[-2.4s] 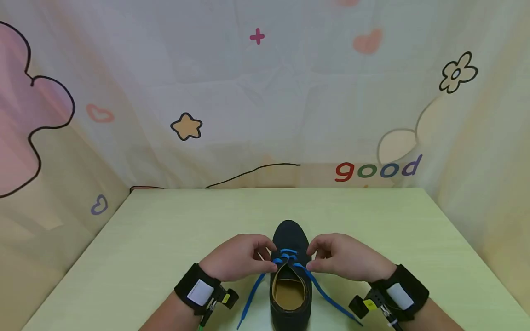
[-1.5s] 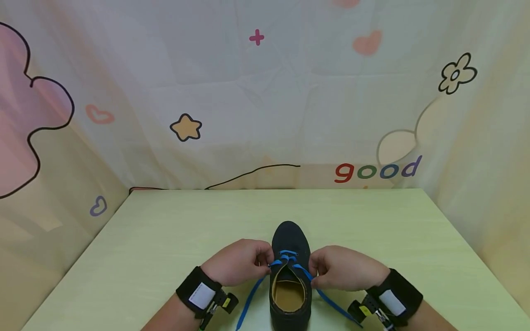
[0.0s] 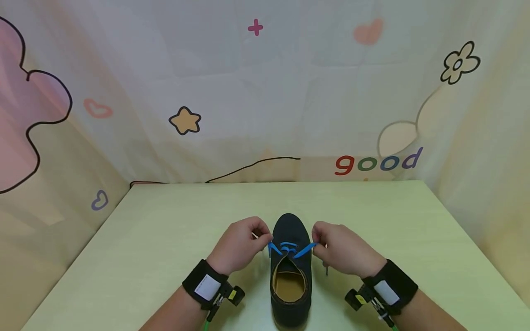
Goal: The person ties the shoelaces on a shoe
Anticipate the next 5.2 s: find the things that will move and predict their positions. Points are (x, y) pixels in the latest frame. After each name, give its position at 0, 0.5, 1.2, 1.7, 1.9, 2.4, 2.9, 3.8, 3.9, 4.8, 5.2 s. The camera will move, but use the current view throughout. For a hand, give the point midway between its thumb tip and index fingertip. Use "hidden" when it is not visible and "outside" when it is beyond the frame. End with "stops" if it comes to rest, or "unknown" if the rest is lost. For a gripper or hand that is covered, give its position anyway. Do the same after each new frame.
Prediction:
left hand: (274, 232) (271, 217) (266, 213) (275, 214) (280, 217) (286, 220) (298, 222) (294, 222) stops
right hand: (315, 243) (308, 231) (309, 221) (309, 215) (308, 213) (305, 211) (293, 210) (296, 220) (297, 221) (297, 226) (295, 234)

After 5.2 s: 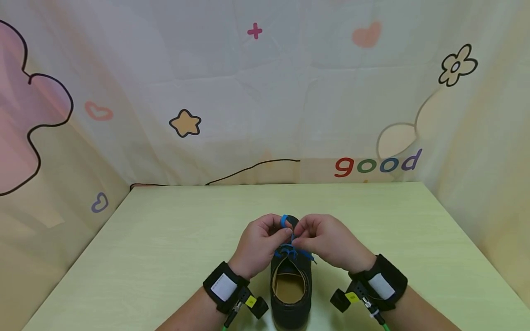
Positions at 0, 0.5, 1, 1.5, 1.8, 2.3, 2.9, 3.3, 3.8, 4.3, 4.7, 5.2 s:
left hand: (293, 224) (295, 229) (294, 229) (294, 229) (295, 229) (295, 229) (291, 226) (291, 227) (283, 227) (273, 226) (269, 224) (264, 221)
right hand: (295, 236) (293, 240) (291, 237) (291, 238) (291, 235) (290, 233) (293, 227) (296, 229) (298, 231) (301, 236) (302, 239) (305, 243)

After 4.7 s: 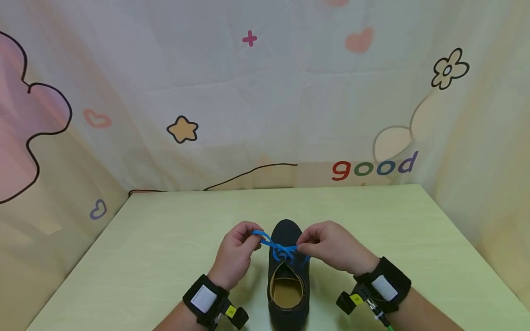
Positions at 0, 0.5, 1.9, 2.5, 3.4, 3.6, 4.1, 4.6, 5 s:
blue shoelace: (283, 250) (283, 252) (285, 257) (285, 257) stops
left hand: (266, 228) (261, 225) (276, 244) (275, 256) (269, 258) (268, 259) (266, 260) stops
right hand: (299, 243) (302, 247) (304, 255) (306, 255) (313, 256) (315, 257) (317, 258) stops

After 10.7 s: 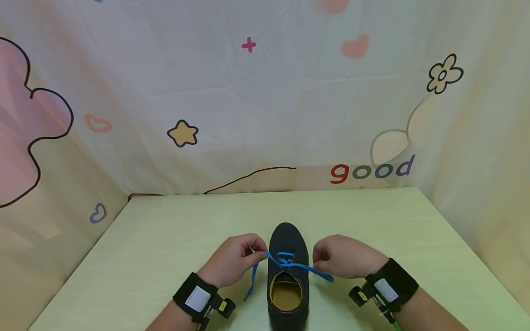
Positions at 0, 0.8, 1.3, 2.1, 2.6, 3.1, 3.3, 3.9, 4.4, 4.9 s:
left hand: (271, 248) (275, 244) (276, 240) (279, 240) (282, 241) (287, 244) (285, 245) (287, 250) stops
right hand: (315, 261) (301, 257) (297, 256) (290, 255) (289, 257) (291, 255) (292, 254) (290, 247) (289, 242) (291, 242)

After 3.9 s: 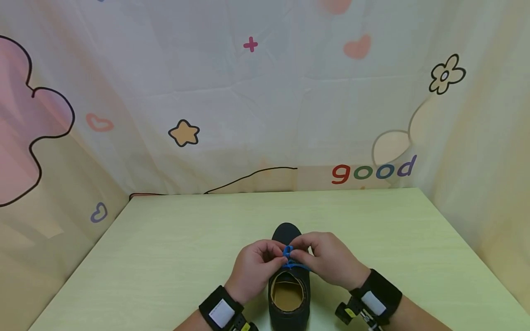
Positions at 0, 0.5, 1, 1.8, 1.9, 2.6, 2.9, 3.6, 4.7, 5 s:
right hand: (291, 247) (290, 242) (292, 243) (298, 259) (298, 258) (289, 250) stops

